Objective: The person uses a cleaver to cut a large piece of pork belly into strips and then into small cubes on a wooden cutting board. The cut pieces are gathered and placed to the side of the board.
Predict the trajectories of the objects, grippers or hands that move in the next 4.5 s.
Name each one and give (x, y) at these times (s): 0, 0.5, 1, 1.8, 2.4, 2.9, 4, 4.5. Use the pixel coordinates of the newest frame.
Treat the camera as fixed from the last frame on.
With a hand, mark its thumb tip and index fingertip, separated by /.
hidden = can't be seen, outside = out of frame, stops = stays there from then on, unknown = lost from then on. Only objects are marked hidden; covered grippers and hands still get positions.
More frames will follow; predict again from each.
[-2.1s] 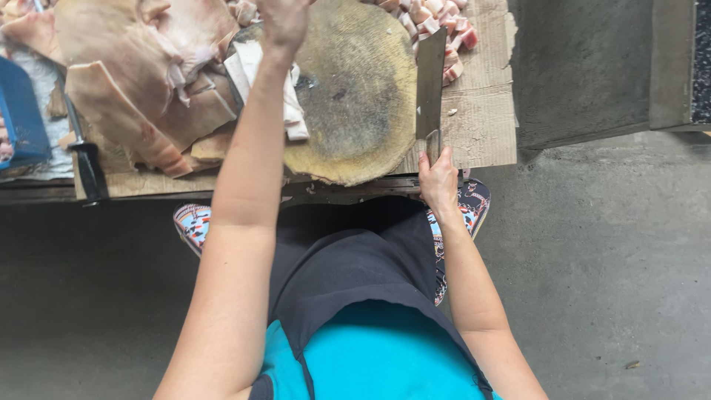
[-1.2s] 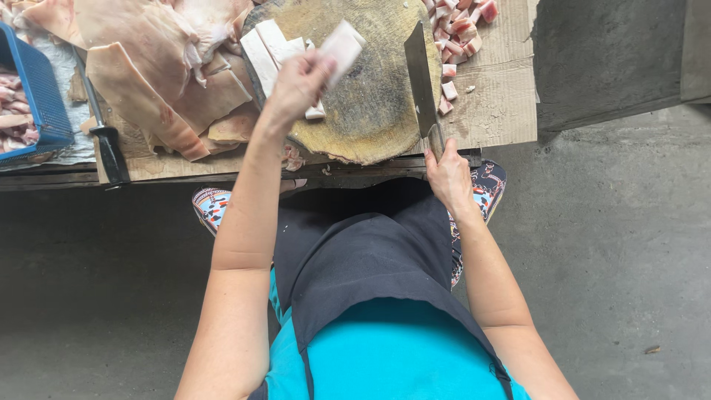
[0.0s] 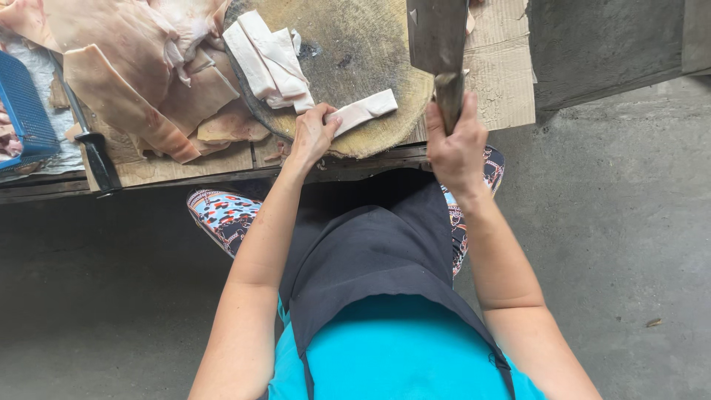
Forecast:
steel cleaver: (439, 44) (421, 50) (405, 59) (356, 88) (355, 93) (396, 65) (408, 72) (422, 65)
white pork fat strip: (362, 111) (357, 113) (353, 112) (355, 114) (356, 119) (352, 96) hidden hidden
white pork fat strip: (270, 49) (270, 49) (270, 49) (270, 49) (270, 49) (270, 49) (284, 28) (366, 116)
left hand: (339, 117)/(334, 111) (340, 118)/(334, 113) (341, 115)/(340, 109) (347, 114)/(342, 112) (351, 106)/(346, 94) (310, 81)/(294, 57) (301, 19)/(298, 9) (342, 125)/(336, 113)
right hand: (431, 112)/(445, 110) (422, 122)/(434, 120) (412, 123)/(424, 119) (381, 148)/(398, 141) (381, 149)/(397, 144) (405, 132)/(415, 135) (415, 134)/(431, 134) (429, 120)/(440, 121)

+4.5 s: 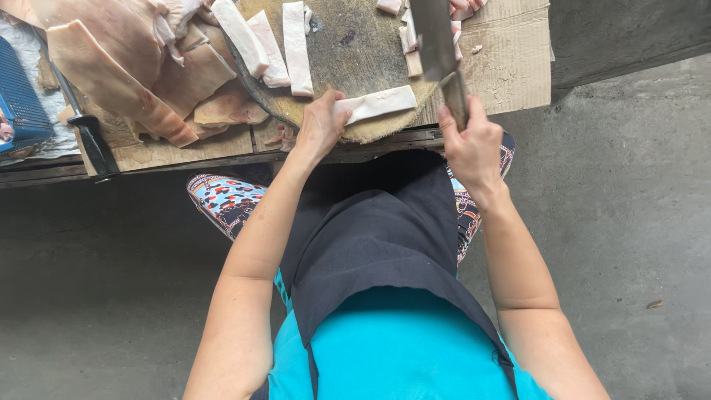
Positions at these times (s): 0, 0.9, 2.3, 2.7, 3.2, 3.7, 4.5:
steel cleaver: (437, 47) (383, 60) (400, 45) (369, 63) (370, 59) (367, 45) (414, 42)
white pork fat strip: (374, 104) (359, 94) (365, 90) (367, 93) (360, 95) (361, 100) hidden
left hand: (348, 111)/(341, 98) (340, 97)/(337, 89) (354, 87)/(352, 81) (358, 89)/(354, 79) (338, 93)/(335, 78) (366, 110)/(355, 90) (331, 44)/(322, 40)
right hand: (442, 108)/(454, 108) (405, 122)/(423, 118) (415, 108)/(427, 110) (393, 132)/(410, 124) (389, 128)/(406, 119) (384, 94)/(392, 101) (418, 116)/(426, 121)

